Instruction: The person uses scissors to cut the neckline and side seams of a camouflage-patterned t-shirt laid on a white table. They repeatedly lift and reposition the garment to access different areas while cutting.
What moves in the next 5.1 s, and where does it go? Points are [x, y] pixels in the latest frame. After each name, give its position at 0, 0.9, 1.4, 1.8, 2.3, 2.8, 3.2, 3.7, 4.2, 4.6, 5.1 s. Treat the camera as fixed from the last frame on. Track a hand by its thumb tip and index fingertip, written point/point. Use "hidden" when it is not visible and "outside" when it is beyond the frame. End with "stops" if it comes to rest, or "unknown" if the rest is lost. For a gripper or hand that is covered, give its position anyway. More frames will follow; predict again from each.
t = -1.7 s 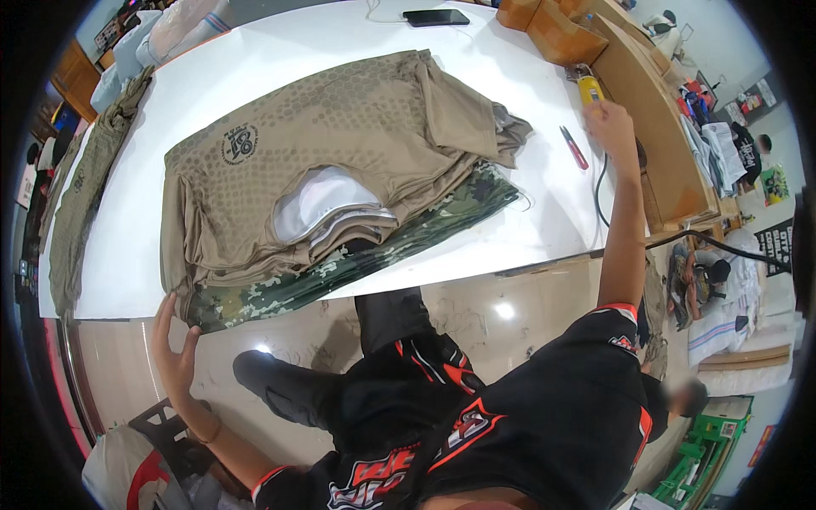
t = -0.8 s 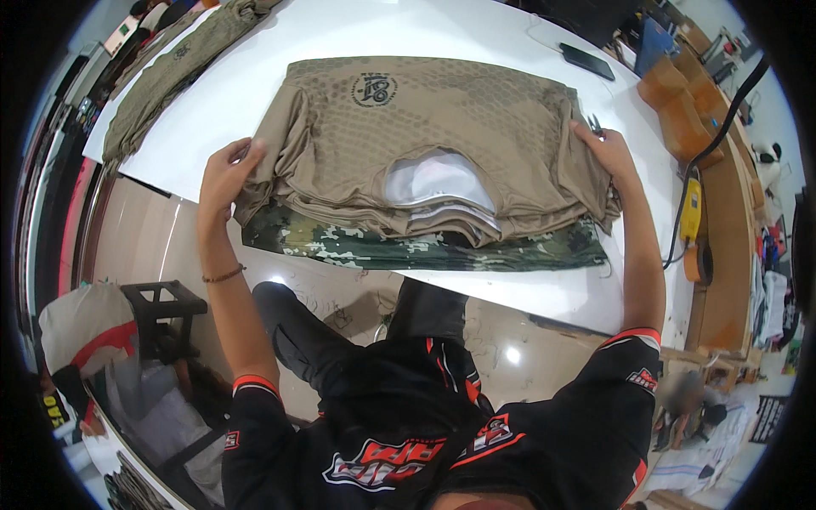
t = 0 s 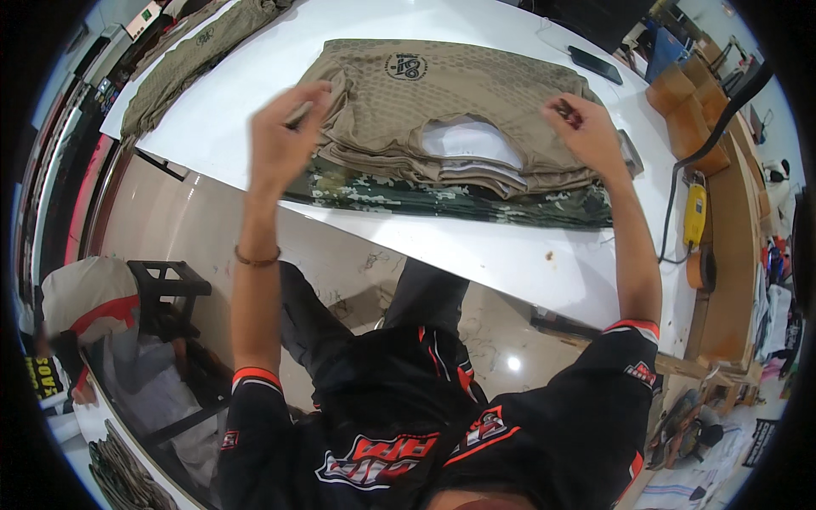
red-handled thread snips: [569, 115] [503, 125] [485, 123] [475, 145] [476, 161] [479, 148] [478, 155] [478, 156] [472, 162] [466, 156] [462, 163]
tan hexagon-patterned t-shirt: [462, 92] [460, 94] [456, 95] [449, 102] stops
left hand: [325, 107]/[326, 90] [456, 161]/[452, 151] [452, 166]/[445, 160] [441, 152]/[436, 152] [439, 153]/[433, 153] [437, 155]/[433, 154] [431, 158]/[434, 155] [449, 166]/[447, 152] [442, 168]/[439, 164] [435, 159]/[433, 158] [433, 154]/[432, 151]
right hand: [545, 115]/[551, 106] [472, 129]/[476, 133] [491, 127]/[475, 142] [469, 156]/[470, 152] [470, 178]/[476, 164] [473, 163]/[482, 153] [471, 170]/[480, 161] [471, 173]/[479, 160] [471, 178]/[480, 167] [471, 173]/[480, 166] [461, 179]/[471, 170]

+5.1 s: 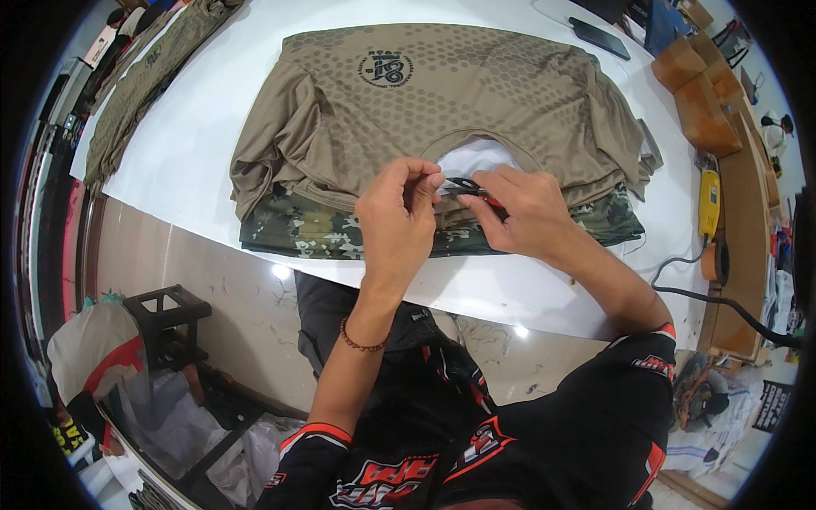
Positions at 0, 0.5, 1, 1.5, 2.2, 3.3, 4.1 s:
red-handled thread snips: [474, 191] [516, 167] [524, 153] [468, 203] [452, 211] [434, 188] [479, 169]
left hand: [435, 175]/[433, 171] [310, 212]/[304, 197] [345, 200]/[334, 192] [395, 159]/[392, 162] [387, 184]/[389, 166] [406, 193]/[401, 187] [392, 193]/[387, 186]
right hand: [471, 202]/[482, 190] [489, 167]/[498, 146] [495, 149]/[494, 140] [468, 210]/[444, 189] [473, 217]/[442, 202] [444, 202]/[451, 187] [464, 169]/[467, 156]

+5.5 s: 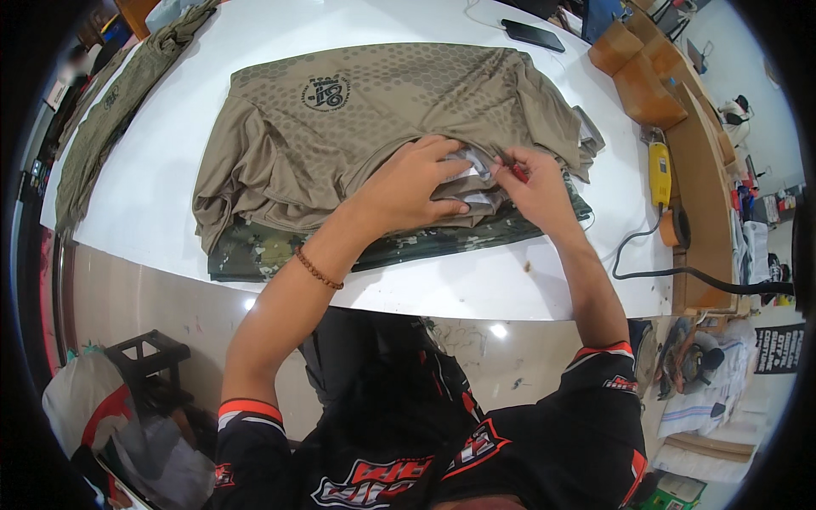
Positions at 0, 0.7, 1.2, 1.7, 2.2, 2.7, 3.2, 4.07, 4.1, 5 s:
red-handled thread snips: [514, 166] [522, 140] [515, 141] [502, 146] [514, 167] [526, 143] [514, 165] [548, 152] [546, 156] [528, 154]
tan hexagon-patterned t-shirt: [405, 105] [402, 96] [403, 96] [391, 93] [393, 90] [402, 91] [395, 93] [398, 103] stops
left hand: [461, 205]/[469, 169] [455, 174]/[448, 148] [349, 143]/[335, 144] [316, 127]/[329, 135] [318, 129]/[327, 133] [343, 165]/[340, 146] [301, 193]/[294, 171] [233, 200]/[235, 184] [233, 206]/[233, 188] [485, 191]/[487, 175]
right hand: [495, 166]/[498, 163] [510, 147]/[503, 146] [496, 148]/[496, 152] [490, 153]/[490, 162] [504, 142]/[502, 148] [507, 143]/[506, 149] [503, 171]/[507, 148] [535, 158]/[543, 165] [532, 161]/[542, 168] [509, 150]/[507, 170]

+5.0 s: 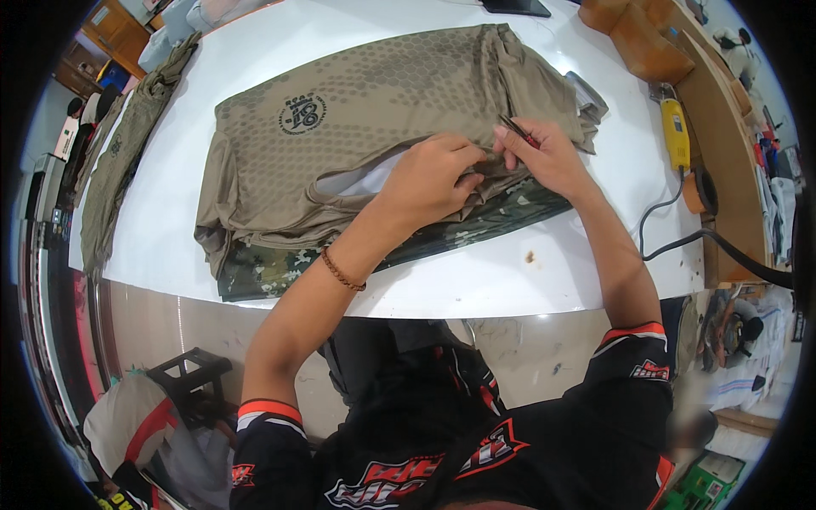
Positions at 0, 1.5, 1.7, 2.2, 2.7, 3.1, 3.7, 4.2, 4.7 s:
red-handled thread snips: [522, 133] [508, 160] [512, 148] [513, 153] [539, 99] [507, 150] [428, 183] [431, 197] [413, 199]
tan hexagon-patterned t-shirt: [367, 233] [367, 233] [367, 233] [367, 233] [367, 233] [365, 174] [366, 168] [369, 166] [377, 162]
left hand: [479, 180]/[479, 162] [476, 165]/[478, 161] [462, 244]/[467, 248] [245, 285]/[220, 273] [265, 146]/[253, 140] [391, 212]/[382, 195] [386, 197]/[382, 193] [379, 191]/[379, 187] [381, 190]/[384, 184]
right hand: [499, 132]/[502, 153] [492, 171]/[507, 166] [494, 169]/[506, 153] [497, 160]/[505, 151] [515, 95]/[506, 96] [477, 149]/[472, 141] [428, 194]/[427, 180] [422, 210]/[424, 193] [418, 207]/[426, 197]

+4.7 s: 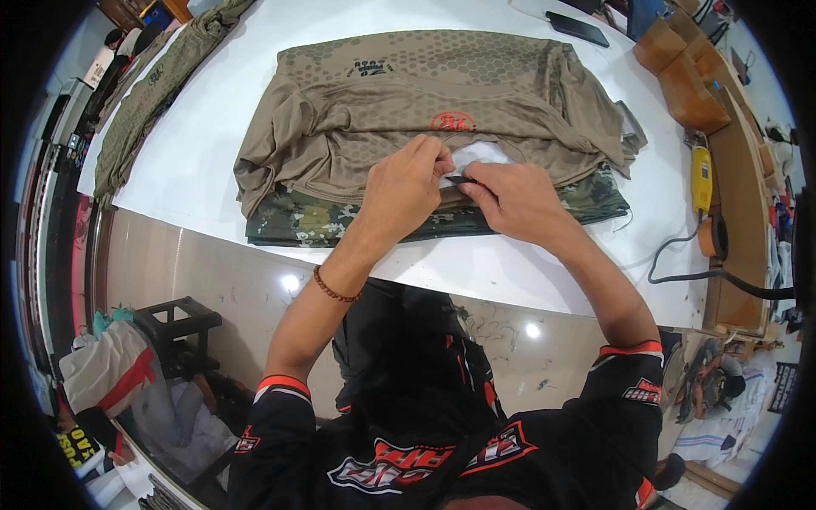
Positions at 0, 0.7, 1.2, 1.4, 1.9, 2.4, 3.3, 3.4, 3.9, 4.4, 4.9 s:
red-handled thread snips: [464, 181] [592, 125] [502, 195] [498, 207] [497, 208] [495, 208] [439, 188] [435, 188] [435, 188] [440, 192] [433, 195]
left hand: [437, 166]/[441, 161] [217, 250]/[199, 242] [433, 185]/[410, 187] [421, 175]/[405, 182] [381, 181]/[379, 186] [422, 204]/[423, 183] [406, 182]/[400, 181] [405, 181]/[401, 181] [426, 200]/[414, 177] [422, 204]/[414, 191] [414, 204]/[410, 195]
right hand: [469, 189]/[476, 183] [576, 126]/[560, 127] [495, 205]/[483, 184] [493, 214]/[469, 191] [497, 214]/[466, 197] [498, 216]/[468, 193] [440, 203]/[455, 186] [439, 202]/[453, 188] [440, 202]/[451, 184] stops

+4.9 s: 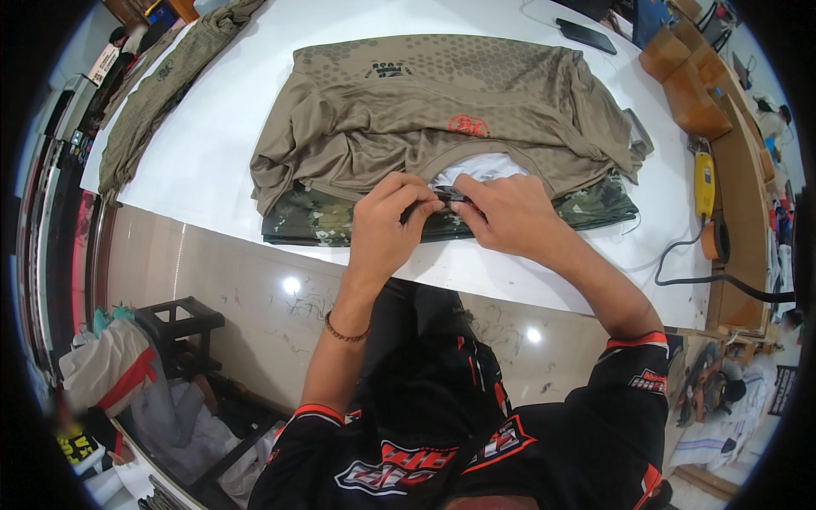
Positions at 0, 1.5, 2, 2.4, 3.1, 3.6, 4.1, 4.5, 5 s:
red-handled thread snips: [451, 196] [560, 174] [593, 142] [583, 143] [579, 155] [592, 144] [598, 148] [593, 147] [583, 152]
tan hexagon-patterned t-shirt: [450, 148] [450, 143] [451, 145] [455, 145] [461, 131] [460, 129] [462, 128] [462, 133] [458, 136]
left hand: [433, 205]/[430, 197] [519, 203]/[526, 187] [518, 206]/[528, 183] [519, 202]/[527, 179] [402, 133]/[401, 144] [371, 123]/[386, 123] [404, 127]/[390, 123] [534, 188]/[535, 154] [543, 174]/[529, 165]
right hand: [462, 209]/[469, 193] [543, 180]/[552, 177] [577, 140]/[577, 149] [576, 139]/[580, 157] [553, 165]/[562, 159] [569, 150]/[574, 143] [582, 139]/[575, 133] [573, 138]/[564, 133] [560, 143]/[552, 139]

